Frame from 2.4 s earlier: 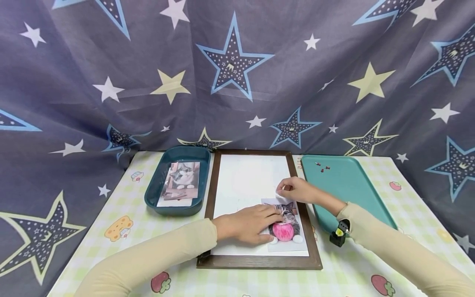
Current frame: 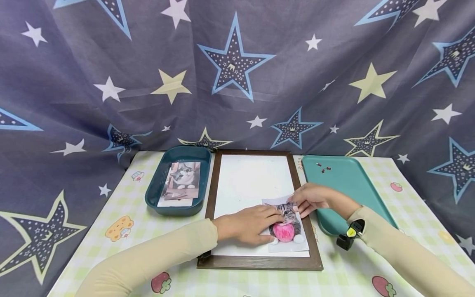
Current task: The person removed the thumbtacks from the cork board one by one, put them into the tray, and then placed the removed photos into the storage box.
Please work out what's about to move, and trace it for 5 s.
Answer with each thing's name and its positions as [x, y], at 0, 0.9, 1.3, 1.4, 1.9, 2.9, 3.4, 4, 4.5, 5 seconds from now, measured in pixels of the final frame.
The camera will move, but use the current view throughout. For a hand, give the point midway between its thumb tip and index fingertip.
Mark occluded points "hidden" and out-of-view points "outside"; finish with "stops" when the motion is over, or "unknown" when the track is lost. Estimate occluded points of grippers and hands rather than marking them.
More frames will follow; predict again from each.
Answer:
photo of a tabby cat with a pink ball: [284, 224] [284, 223] [284, 222] [283, 222] [279, 220] [258, 199] [242, 183] [232, 175] [221, 174] [212, 171]
left hand: [273, 226] [273, 226] [274, 221] [274, 217] [263, 197] [185, 154] [158, 156] [152, 163] stops
right hand: [282, 203] [281, 207] [282, 207] [282, 206] [279, 202] [265, 181] [251, 172] [242, 165] [232, 162] [222, 160]

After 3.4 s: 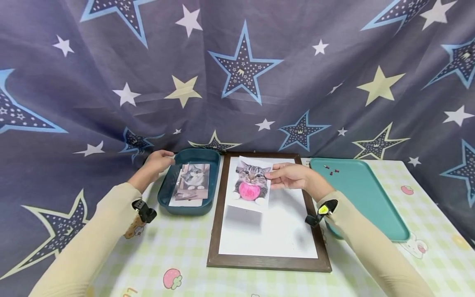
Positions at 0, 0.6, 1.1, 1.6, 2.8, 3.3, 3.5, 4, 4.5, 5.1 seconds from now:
photo of a tabby cat with a pink ball: [251, 184] [241, 176] [231, 175] [221, 172] [209, 176] [206, 177] [206, 177] [203, 177] stops
left hand: [170, 158] [164, 164] stops
right hand: [260, 173] [250, 167] [241, 163] [231, 161] [211, 164] [210, 165] [209, 165] [206, 166] stops

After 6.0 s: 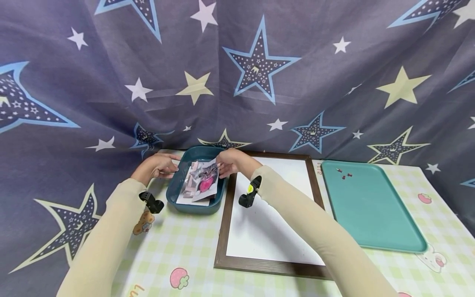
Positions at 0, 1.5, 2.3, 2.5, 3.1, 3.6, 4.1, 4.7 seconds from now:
photo of a tabby cat with a pink ball: [206, 179] [200, 185] stops
right hand: [210, 164] [207, 168] stops

